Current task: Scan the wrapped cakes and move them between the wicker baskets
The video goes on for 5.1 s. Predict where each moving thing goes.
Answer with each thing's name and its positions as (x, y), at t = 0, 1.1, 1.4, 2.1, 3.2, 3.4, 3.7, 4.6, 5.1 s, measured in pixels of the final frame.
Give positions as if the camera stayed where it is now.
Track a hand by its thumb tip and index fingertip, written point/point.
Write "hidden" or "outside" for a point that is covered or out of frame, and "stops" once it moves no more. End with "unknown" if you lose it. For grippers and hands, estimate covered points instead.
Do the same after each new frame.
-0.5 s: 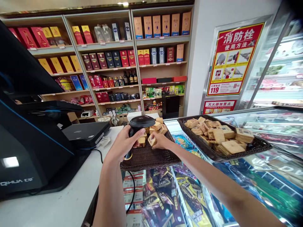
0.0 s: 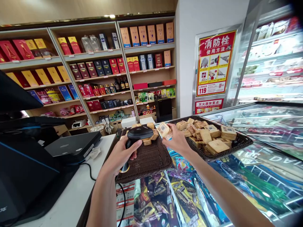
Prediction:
black handheld barcode scanner: (137, 136) (135, 133) (123, 133) (122, 134) (140, 135) (142, 135) (144, 136) stops
wrapped tan cake with barcode label: (163, 130) (213, 128) (219, 136) stops
wrapped tan cake with barcode label: hidden hidden hidden (146, 131) (166, 131) (167, 129) (168, 129) stops
left hand: (143, 140)/(138, 144) (141, 139)/(135, 144) (130, 137)/(123, 143) (128, 138)/(122, 145) (147, 140)/(141, 143) (149, 140)/(143, 143) (150, 142)/(144, 144) (150, 141)/(144, 144) (150, 143)/(146, 148)
right hand: (164, 139)/(166, 126) (210, 127)/(218, 128) (185, 127)/(188, 125) (151, 136)/(149, 130) (166, 132)/(172, 134) (165, 131)/(173, 132) (167, 130)/(174, 132) (174, 126)/(168, 124) (175, 131)/(170, 124)

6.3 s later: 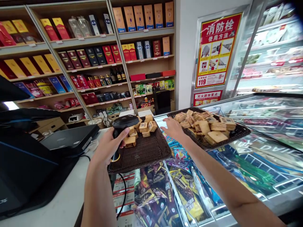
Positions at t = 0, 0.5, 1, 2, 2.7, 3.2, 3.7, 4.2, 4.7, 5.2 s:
black handheld barcode scanner: (124, 125) (123, 126) (129, 126) (126, 125) (140, 126) (136, 123) (136, 123) (118, 126) (115, 126) (128, 126)
wrapped tan cake with barcode label: (152, 127) (150, 129) (145, 141) (145, 137) (163, 123) (208, 106) (211, 112) stops
wrapped tan cake with barcode label: hidden hidden hidden hidden hidden hidden hidden (143, 128) (136, 125) (159, 127)
left hand: (131, 128)/(124, 135) (130, 128)/(124, 135) (136, 129)/(130, 136) (133, 129)/(126, 135) (147, 131)/(141, 136) (143, 129)/(136, 135) (143, 128)/(136, 134) (126, 128)/(119, 135) (122, 128)/(116, 137) (133, 130)/(128, 136)
right hand: (161, 126)/(162, 121) (152, 136)/(151, 125) (155, 137)/(153, 133) (150, 143)/(149, 134) (162, 129)/(165, 122) (203, 111)/(213, 104) (211, 114)/(212, 115) (151, 132)/(152, 129) (135, 130)/(136, 121) (159, 136)/(161, 120)

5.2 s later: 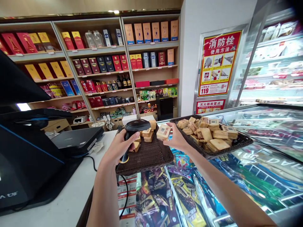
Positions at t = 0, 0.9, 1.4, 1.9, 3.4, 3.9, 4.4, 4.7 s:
black handheld barcode scanner: (135, 129) (150, 136) (148, 133) (146, 131) (123, 129) (130, 129) (145, 129) (146, 130)
wrapped tan cake with barcode label: (163, 132) (177, 135) (176, 134) (208, 117) (206, 117) stops
wrapped tan cake with barcode label: (134, 146) hidden hidden hidden (132, 147) (158, 134) (167, 129) (167, 129)
left hand: (140, 133)/(135, 138) (156, 143)/(149, 146) (152, 139)/(145, 146) (152, 137)/(145, 141) (131, 132)/(124, 139) (136, 131)/(130, 139) (150, 133)/(144, 138) (152, 135)/(147, 138)
right hand: (163, 140)/(165, 126) (184, 138)/(174, 122) (179, 138)/(172, 123) (206, 119)/(213, 112) (133, 154)/(132, 144) (160, 128)/(156, 132) (170, 124)/(165, 128) (170, 124)/(164, 128)

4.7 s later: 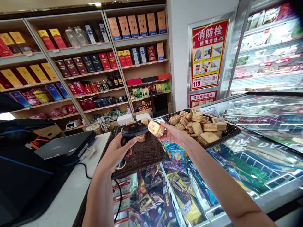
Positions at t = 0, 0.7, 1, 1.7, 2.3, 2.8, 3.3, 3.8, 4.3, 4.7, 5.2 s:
black handheld barcode scanner: (132, 133) (133, 133) (134, 132) (125, 133) (106, 135) (113, 134) (132, 131) (136, 131) (133, 130) (122, 130) (118, 131)
wrapped tan cake with barcode label: (156, 129) (198, 111) (220, 111) (208, 115) (211, 118) stops
wrapped tan cake with barcode label: hidden hidden hidden hidden (138, 132) (142, 129) (161, 120) (158, 123) (161, 123) (166, 118) hidden
left hand: (138, 138)/(134, 142) (140, 137)/(134, 142) (141, 137)/(135, 141) (132, 137)/(125, 142) (114, 136)/(108, 145) (121, 136)/(115, 143) (138, 135)/(134, 139) (143, 135)/(139, 138) (140, 134)/(134, 140) (128, 134)/(124, 140) (123, 134)/(119, 141)
right hand: (159, 123)/(154, 127) (199, 110)/(203, 109) (220, 111)/(226, 111) (206, 114)/(207, 112) (133, 138)/(141, 128) (142, 135)/(144, 124) (163, 126)/(164, 116) (161, 130)/(159, 119) (161, 126)/(161, 120) (164, 118)/(166, 115) (136, 141)/(138, 133)

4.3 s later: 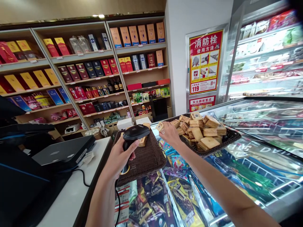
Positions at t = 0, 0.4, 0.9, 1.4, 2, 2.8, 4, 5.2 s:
black handheld barcode scanner: (134, 135) (123, 134) (118, 135) (117, 135) (137, 136) (138, 136) (116, 135) (135, 135)
wrapped tan cake with barcode label: (161, 127) (166, 122) hidden hidden hidden hidden hidden hidden
wrapped tan cake with barcode label: (139, 143) (139, 143) (138, 139) (137, 142) (159, 129) (163, 130) hidden hidden
wrapped tan cake with barcode label: hidden (143, 129) (143, 129) (143, 129) hidden hidden (143, 129) (159, 127)
left hand: (140, 139)/(135, 144) (129, 139)/(125, 145) (124, 138)/(119, 146) (123, 138)/(118, 147) (144, 140)/(139, 143) (144, 141)/(140, 144) (122, 137)/(118, 144) (142, 140)/(136, 147)
right hand: (161, 130)/(161, 124) (165, 122)/(166, 119) (137, 146)/(139, 137) (141, 149)/(141, 135) (162, 134)/(162, 124) (166, 134)/(164, 127) (142, 128)/(144, 124) (159, 132)/(162, 129)

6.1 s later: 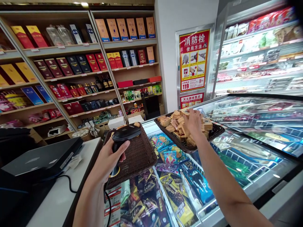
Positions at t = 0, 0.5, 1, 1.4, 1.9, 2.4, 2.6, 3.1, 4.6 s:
black handheld barcode scanner: (124, 136) (108, 138) (93, 140) (95, 140) (115, 138) (124, 142) (127, 141) (125, 139) (96, 141)
wrapped tan cake with barcode label: hidden hidden (107, 152) (115, 152) (139, 141) (151, 133) (152, 132) (168, 119) (161, 123)
wrapped tan cake with barcode label: hidden hidden hidden hidden hidden (120, 130) (120, 130) (120, 130) (109, 144)
left hand: (130, 142)/(125, 147) (115, 141)/(109, 149) (101, 141)/(95, 151) (103, 141)/(98, 150) (121, 142)/(116, 148) (129, 147)/(126, 152) (132, 147)/(130, 150) (131, 145)/(127, 150) (102, 144)/(98, 152)
right hand: (185, 115)/(187, 112) (182, 113)/(185, 111) (115, 157)/(114, 145) (120, 161)/(117, 144) (155, 147)/(145, 128) (164, 139)/(152, 123) (163, 138)/(151, 123) (165, 127)/(169, 115) (122, 145)/(122, 135)

